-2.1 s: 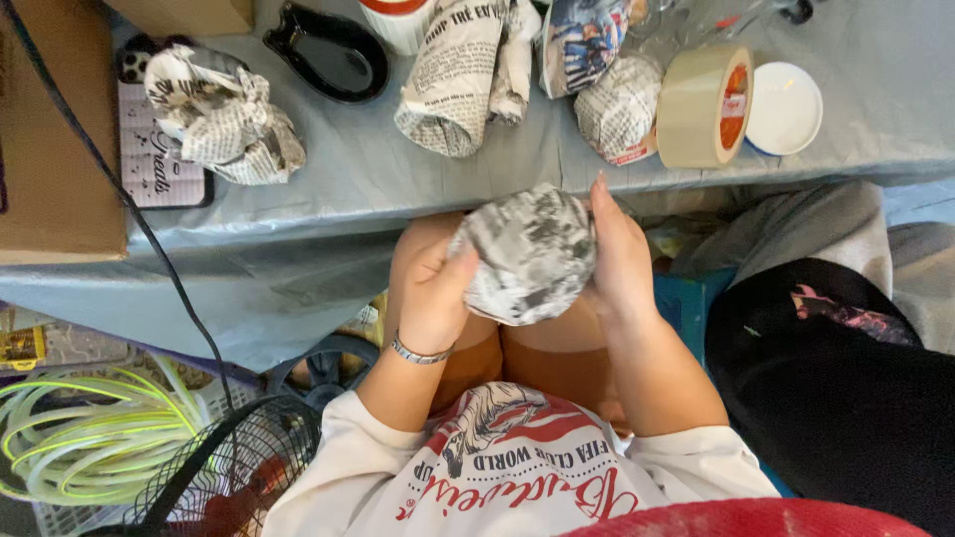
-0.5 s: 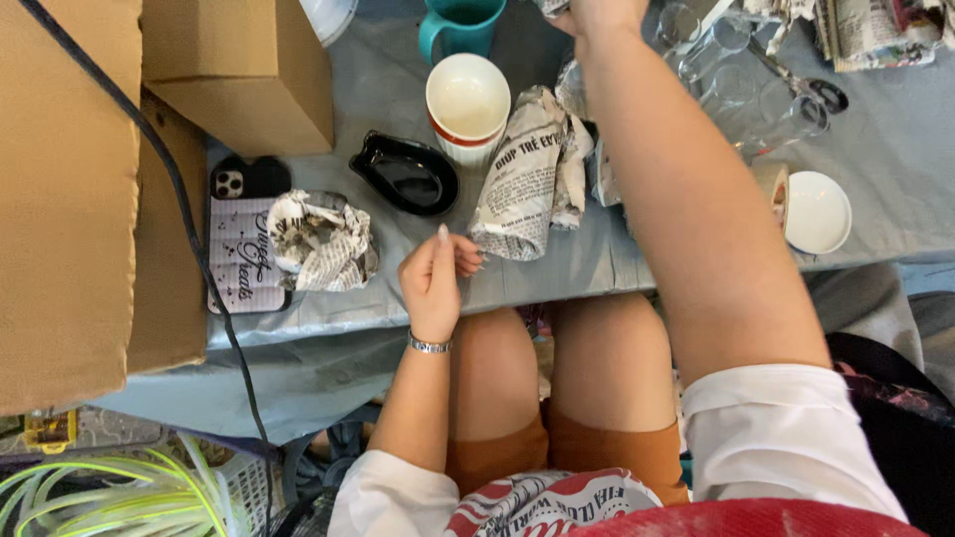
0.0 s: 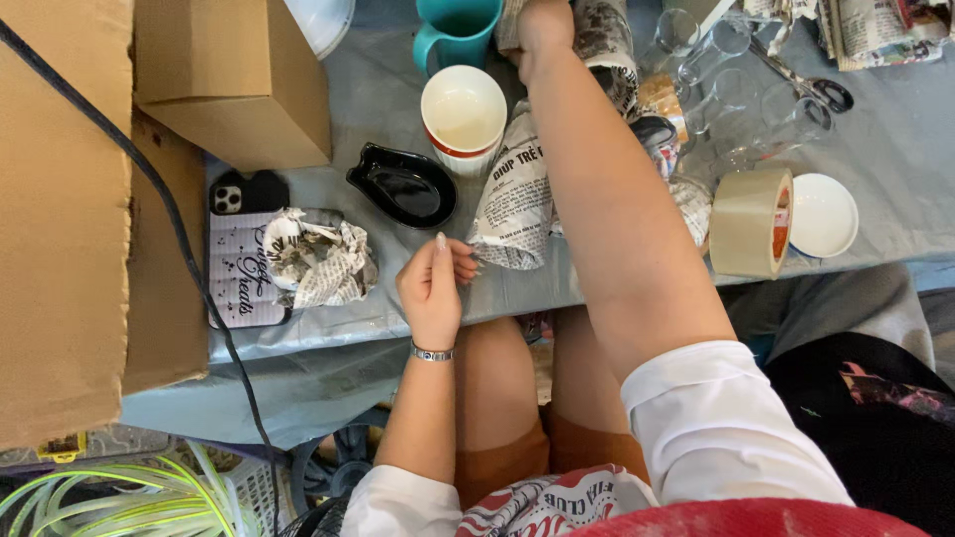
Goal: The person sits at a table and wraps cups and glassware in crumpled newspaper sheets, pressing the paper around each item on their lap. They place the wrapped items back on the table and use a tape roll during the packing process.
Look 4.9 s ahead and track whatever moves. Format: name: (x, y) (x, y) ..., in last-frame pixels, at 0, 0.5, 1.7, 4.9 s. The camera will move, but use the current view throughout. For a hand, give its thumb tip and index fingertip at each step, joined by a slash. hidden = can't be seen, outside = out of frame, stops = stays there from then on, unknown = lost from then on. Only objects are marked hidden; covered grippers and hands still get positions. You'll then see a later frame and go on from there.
newspaper-wrapped cup: (512, 27) (511, 49) stops
left hand: (441, 241)/(466, 251) (436, 244)/(457, 252) (429, 249)/(443, 256) (418, 286)/(432, 280)
right hand: outside (547, 60)/(521, 44) outside outside

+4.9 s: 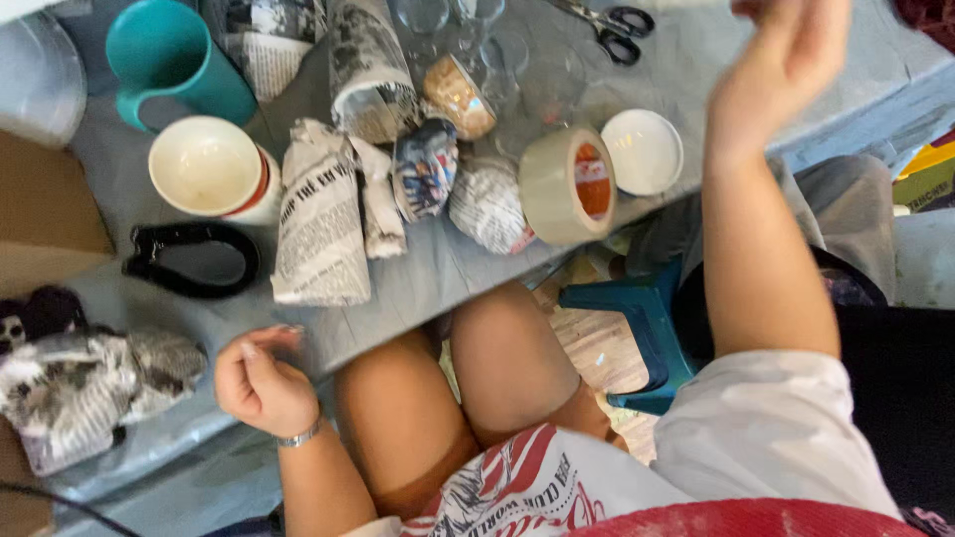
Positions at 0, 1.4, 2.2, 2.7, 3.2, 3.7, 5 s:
large crumpled newspaper sheet: hidden (457, 370) (494, 360) (480, 342) (477, 344) (452, 339) hidden
left hand: (248, 346)/(268, 333) (367, 388)/(372, 366) (448, 397)/(451, 378) (402, 397)/(411, 393) (348, 412)/(354, 397) (305, 424)/(308, 413) (314, 302)/(276, 255)
right hand: (810, 25)/(793, 25) (605, 392)/(580, 336) (493, 456)/(494, 375) (558, 348)/(545, 345) (586, 358)/(611, 320) (576, 383)/(565, 373) (593, 357)/(579, 332)

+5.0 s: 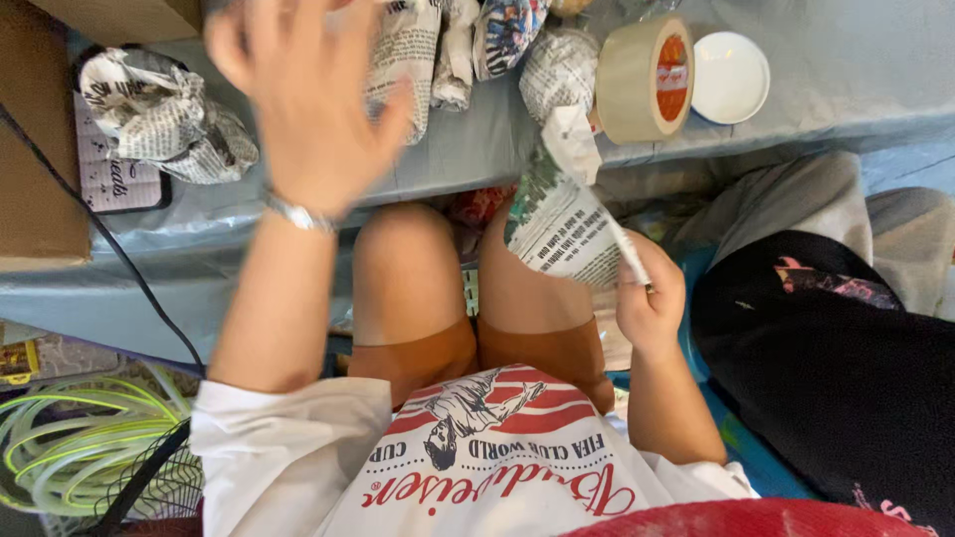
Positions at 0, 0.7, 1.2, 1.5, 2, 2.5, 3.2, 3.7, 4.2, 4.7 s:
torn newspaper strip with green photo: (567, 213) (534, 235) (532, 213) (535, 209) (533, 236) (535, 269) (547, 279) stops
small clear stemmed glass: hidden hidden hidden hidden (544, 282) (557, 303) (548, 326) (549, 323) (551, 314) hidden
left hand: (398, 100)/(385, 32) (494, 262)/(504, 263) (503, 261)/(509, 261) (502, 256)/(509, 269) (509, 281)/(507, 275) (510, 323)/(512, 306) (507, 341)/(536, 328) (506, 335)/(529, 312) (520, 324)/(539, 303) (527, 292)/(537, 271)
right hand: (619, 263)/(613, 235) (694, 93)/(700, 62) unknown

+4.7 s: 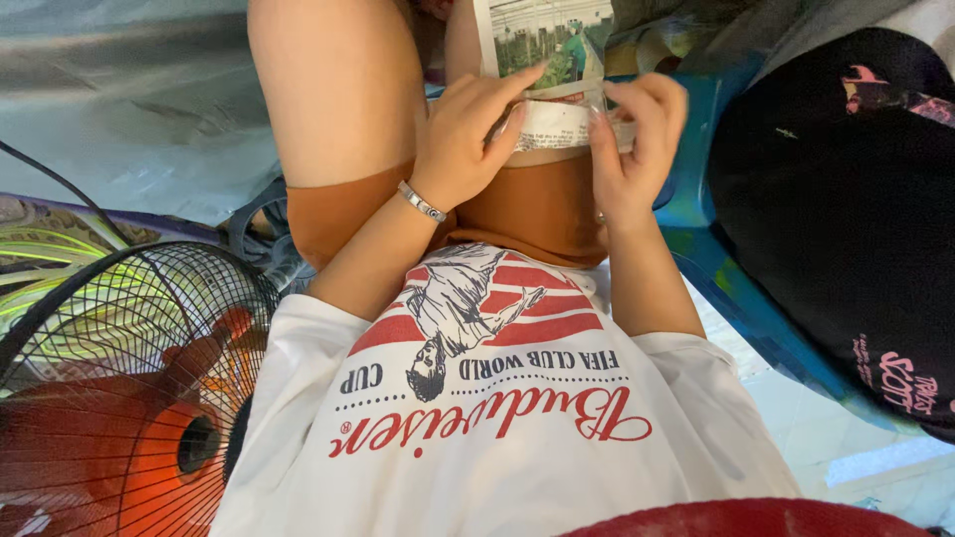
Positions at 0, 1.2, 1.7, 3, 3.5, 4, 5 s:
torn newspaper strip with green photo: (549, 82) (554, 52) (550, 44) (547, 84) (555, 73) (553, 64) (565, 43)
left hand: (518, 109)/(536, 70) (519, 82)/(505, 76) (529, 108)/(527, 68) (517, 148)/(519, 93) (535, 155)/(529, 100) (521, 67)/(508, 71) (528, 32)/(520, 19)
right hand: (594, 121)/(607, 103) (569, 117)/(591, 84) (571, 98)/(586, 60) (573, 151)/(581, 110) (582, 103)/(584, 74) (563, 122)/(589, 74) (577, 78)/(595, 44)

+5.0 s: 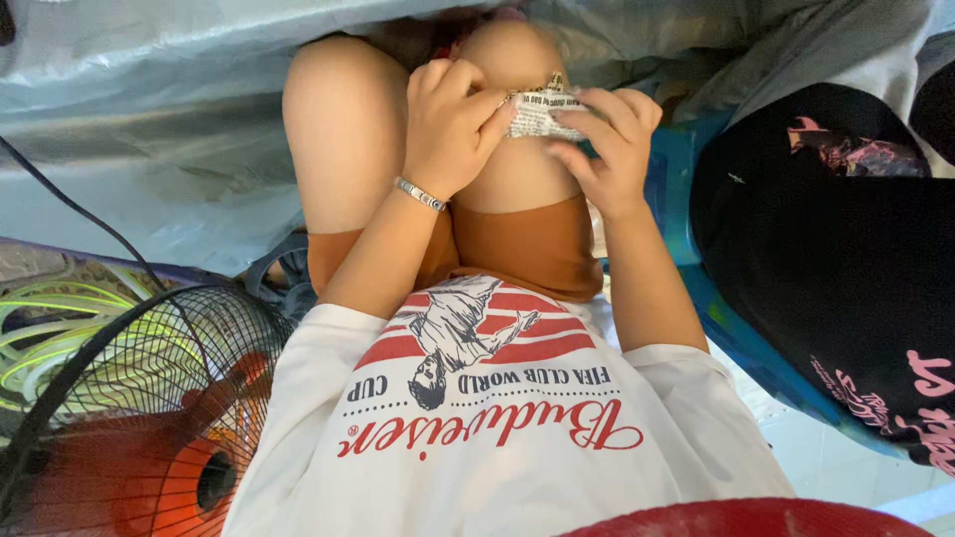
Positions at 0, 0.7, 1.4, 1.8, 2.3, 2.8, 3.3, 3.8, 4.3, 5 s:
torn newspaper strip with green photo: (542, 113) (540, 99) (548, 97) (538, 135) (527, 187) (528, 158) (508, 198) (510, 159) (503, 193) (543, 140)
left hand: (512, 107)/(505, 97) (514, 118)/(518, 83) (517, 111)/(508, 93) (522, 163)/(506, 134) (527, 216)/(526, 191) (524, 178)/(514, 149) (522, 226)/(530, 201) (517, 175)/(500, 154) (515, 216)/(519, 188) (514, 197)/(488, 111)
right hand: (554, 139)/(565, 114) (554, 100)/(557, 74) (575, 75)/(582, 74) (556, 111)/(564, 93) (557, 148)/(562, 151) (538, 112)/(547, 120) (517, 166)/(532, 175) (515, 114)/(527, 121) (516, 163)/(524, 163) (592, 73)/(572, 109)

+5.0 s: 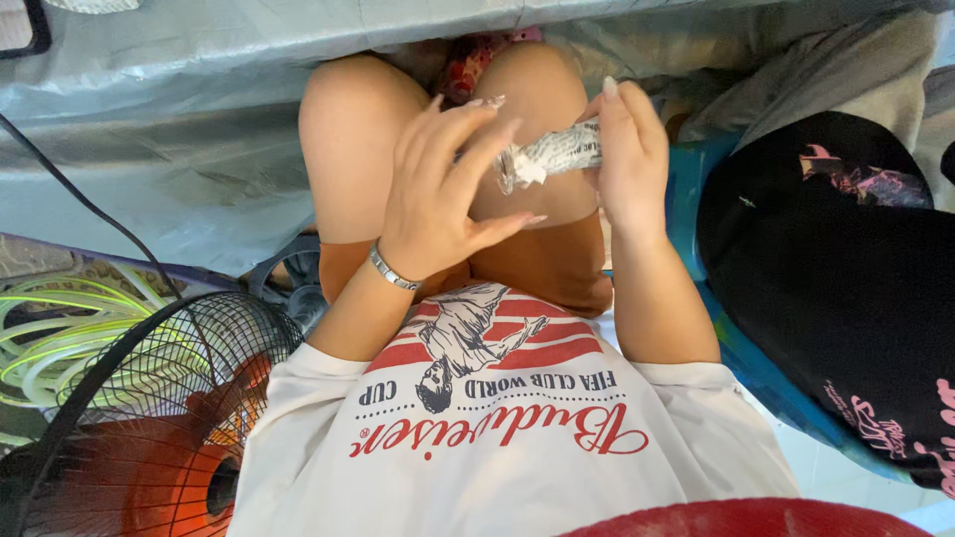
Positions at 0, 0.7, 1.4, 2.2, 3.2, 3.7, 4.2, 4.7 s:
large crumpled newspaper sheet: hidden hidden hidden outside outside outside outside (596, 83)
torn newspaper strip with green photo: (555, 154) (543, 161) (555, 83) (522, 42) hidden hidden hidden hidden
small clear stemmed glass: (515, 169) (497, 180) hidden hidden hidden hidden hidden hidden
left hand: (529, 209)/(509, 128) (498, 180)/(504, 158) (536, 143)/(527, 104) (513, 75)/(507, 24) outside outside outside (365, 65)/(303, 31)
right hand: (605, 92)/(585, 125) (555, 145)/(561, 129) (560, 71)/(572, 27) (546, 3)/outside unknown

